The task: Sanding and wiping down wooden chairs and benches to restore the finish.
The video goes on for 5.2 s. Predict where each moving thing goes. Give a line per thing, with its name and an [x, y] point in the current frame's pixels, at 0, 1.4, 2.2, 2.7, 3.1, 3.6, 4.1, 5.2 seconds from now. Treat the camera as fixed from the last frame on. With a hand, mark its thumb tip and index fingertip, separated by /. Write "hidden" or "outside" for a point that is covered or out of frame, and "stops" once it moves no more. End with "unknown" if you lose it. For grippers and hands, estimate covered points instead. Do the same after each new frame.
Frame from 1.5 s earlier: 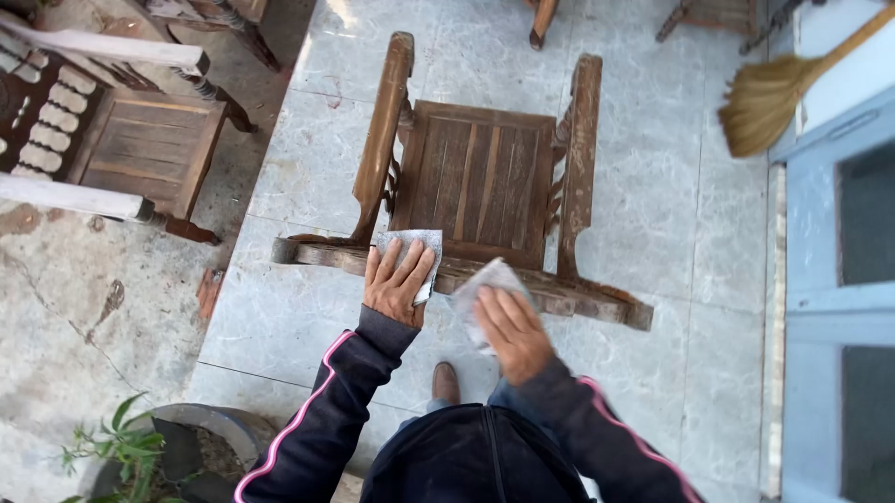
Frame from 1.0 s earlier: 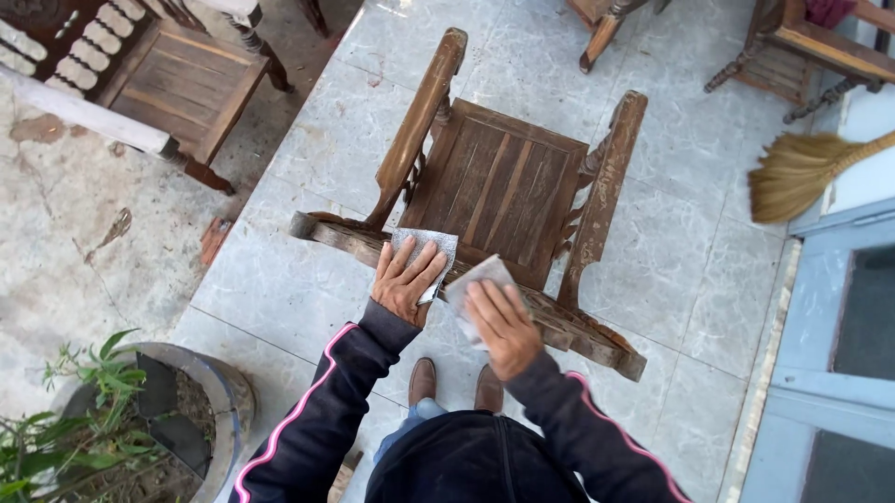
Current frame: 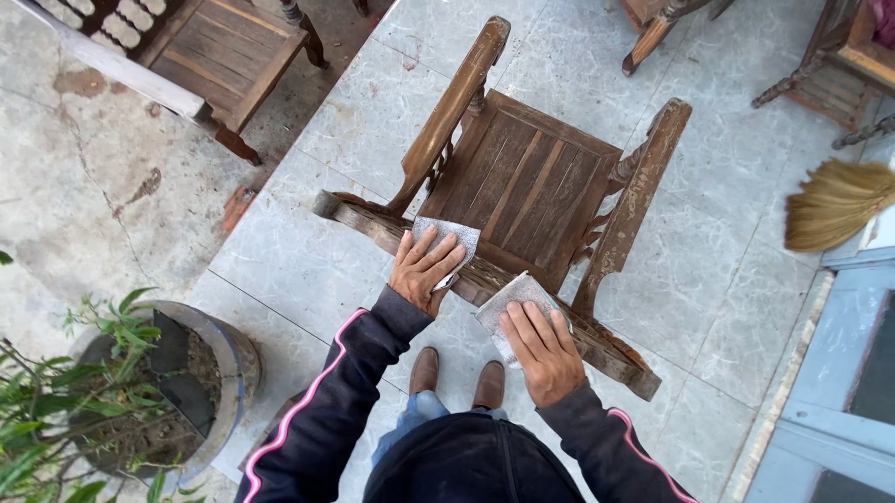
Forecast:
pale folded sandpaper sheet: [519, 313] [587, 333] [604, 342] [608, 348] [593, 336] [588, 355] [567, 321] [648, 352]
right hand: [521, 338]/[503, 311] [568, 361]/[580, 324] [573, 370]/[599, 341] [584, 365]/[602, 337] [589, 354]/[603, 344] [587, 379]/[585, 345] [565, 348]/[564, 312] [641, 383]/[646, 349]

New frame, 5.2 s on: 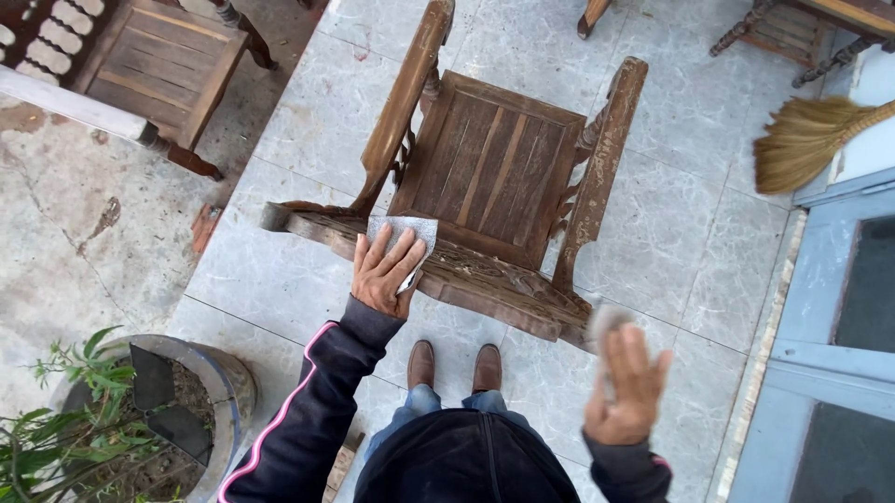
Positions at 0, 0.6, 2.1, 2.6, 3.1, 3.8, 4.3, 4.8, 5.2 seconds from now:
speckled grey sandpaper sheet: [403, 243] [400, 244] [404, 241] [400, 240] [398, 242] [397, 236] [398, 239] [393, 236] [397, 220]
pale folded sandpaper sheet: [610, 335] [563, 315] [499, 315] [466, 297] [442, 294] [473, 307] [455, 285] [459, 297] [462, 274]
left hand: [415, 274]/[421, 243] [414, 274]/[421, 243] [415, 276]/[421, 244] [408, 276]/[418, 240] [399, 278]/[418, 244] [411, 272]/[415, 238] [409, 278]/[417, 242] [402, 278]/[409, 239] [408, 263]/[411, 222]
right hand: [609, 367]/[607, 334] [557, 350]/[561, 313] [502, 332]/[485, 309] [476, 319]/[458, 296] [467, 313]/[439, 295] [479, 335]/[464, 308] [468, 305]/[450, 275] [472, 318]/[452, 294] [479, 306]/[450, 270]

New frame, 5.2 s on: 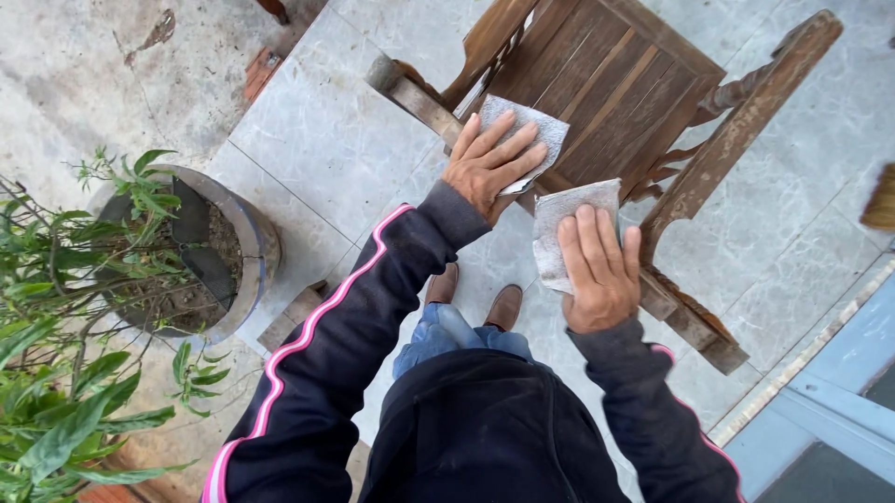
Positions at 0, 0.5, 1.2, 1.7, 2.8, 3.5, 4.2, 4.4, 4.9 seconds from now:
speckled grey sandpaper sheet: [523, 140] [522, 144] [520, 158] [523, 162] [511, 187] [499, 165] [512, 174] [546, 198] [512, 136]
pale folded sandpaper sheet: [575, 231] [577, 242] [566, 246] [590, 257] [655, 322] [626, 298] [631, 307] [641, 287] [689, 293]
left hand: [511, 192]/[541, 150] [513, 195]/[543, 154] [514, 205]/[547, 170] [519, 206]/[548, 174] [506, 219]/[530, 192] [505, 202]/[522, 160] [508, 217]/[539, 176] [522, 244]/[565, 203] [500, 176]/[538, 143]
right hand: [576, 270]/[567, 222] [573, 274]/[568, 238] [560, 272]/[562, 243] [571, 283]/[583, 251] [641, 365]/[657, 316] [622, 324]/[617, 291] [605, 326]/[634, 298] [594, 303]/[648, 279] [646, 306]/[687, 291]

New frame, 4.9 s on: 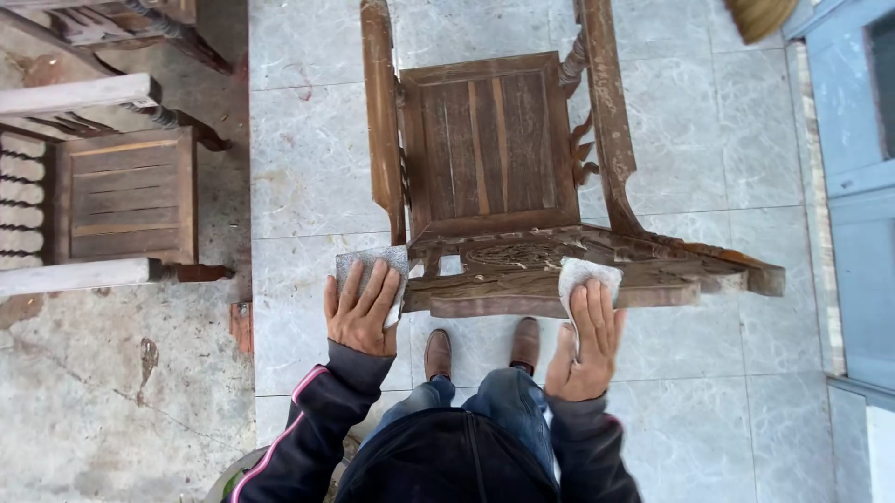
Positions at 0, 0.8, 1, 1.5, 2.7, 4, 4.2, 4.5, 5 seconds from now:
speckled grey sandpaper sheet: [373, 278] [359, 259] [336, 258] [257, 365] [284, 404] [337, 474] [352, 473] [351, 484] [358, 487]
pale folded sandpaper sheet: [587, 292] [559, 323] [504, 321] [465, 317] [308, 327] [268, 284] [311, 311] [220, 340] [195, 308]
left hand: [389, 309]/[394, 270] [365, 274]/[359, 250] [349, 280]/[339, 255] [273, 380]/[250, 361] [295, 415]/[275, 402] [357, 478]/[328, 476] [370, 477]/[342, 478] [374, 486]/[342, 486] [386, 488]/[356, 494]
right hand: [568, 324]/[584, 292] [567, 350]/[567, 314] [522, 345]/[487, 317] [492, 334]/[451, 320] [347, 324]/[293, 335] [306, 291]/[267, 294] [345, 312]/[316, 320] [257, 342]/[226, 349] [222, 311]/[196, 312]

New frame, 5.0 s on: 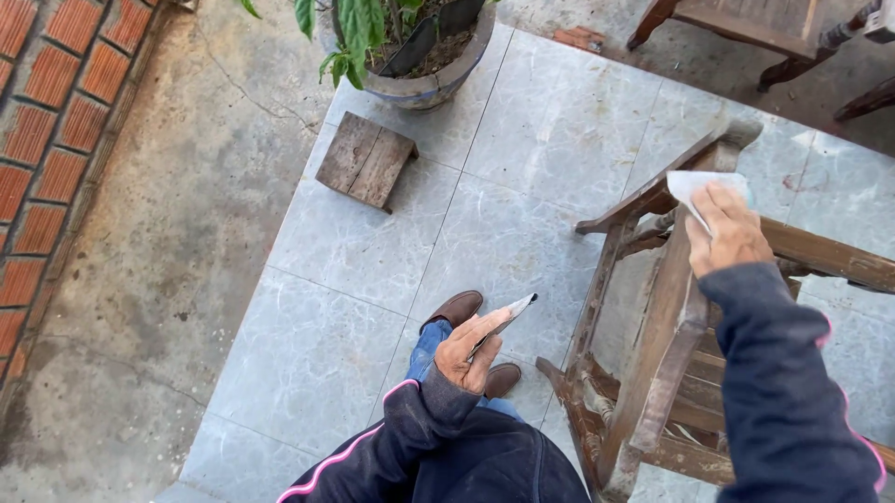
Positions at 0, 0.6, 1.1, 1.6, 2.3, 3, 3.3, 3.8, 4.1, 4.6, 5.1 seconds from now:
speckled grey sandpaper sheet: [506, 319] [491, 320] [503, 334] [635, 289] [701, 274] [697, 276] [697, 320] [719, 371] [703, 377] [692, 439] outside
pale folded sandpaper sheet: [706, 198] [658, 254] [688, 247] [636, 488] [659, 444] [660, 424] [646, 457] outside outside outside outside
left hand: [497, 343]/[502, 316] [479, 344]/[488, 317] [489, 351]/[500, 324] [613, 310]/[635, 288] [670, 307]/[715, 291] [675, 310]/[717, 296] [666, 346]/[710, 334] [680, 393]/[727, 395] [668, 398]/[714, 399] [659, 446]/[710, 449] outside
right hand: [691, 222]/[698, 194] [647, 296]/[646, 261] [679, 276]/[680, 246] [623, 490]/[648, 461] [639, 476]/[661, 431] [639, 465]/[664, 414] [622, 497]/[657, 455] outside outside outside outside

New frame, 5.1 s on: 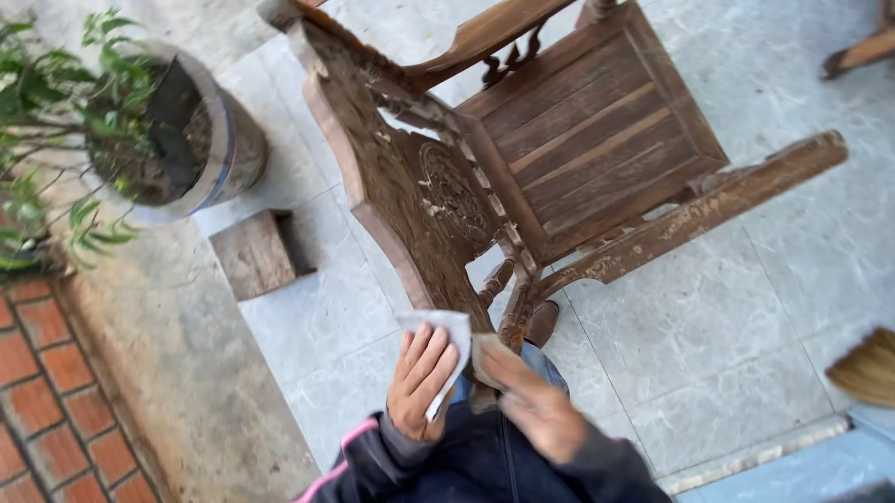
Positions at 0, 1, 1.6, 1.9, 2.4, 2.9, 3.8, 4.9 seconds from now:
speckled grey sandpaper sheet: [439, 351] [384, 196] [478, 192] [481, 190] [488, 188] [484, 207] [455, 226] [374, 358]
pale folded sandpaper sheet: [491, 361] [543, 289] [510, 347] [509, 342] [523, 342] [507, 403] [512, 396] [370, 375]
left hand: [455, 381]/[458, 349] [402, 241]/[412, 190] [481, 205]/[488, 191] [478, 206]/[485, 190] [477, 207]/[490, 187] [475, 230]/[491, 204] [447, 258]/[461, 223] [371, 372]/[387, 364]
right hand: [513, 396]/[498, 352] [550, 287]/[543, 278] [511, 343]/[513, 333] [492, 351]/[511, 334] [482, 371]/[502, 351] [505, 434]/[509, 412] [532, 381]/[515, 369] [402, 386]/[356, 383]

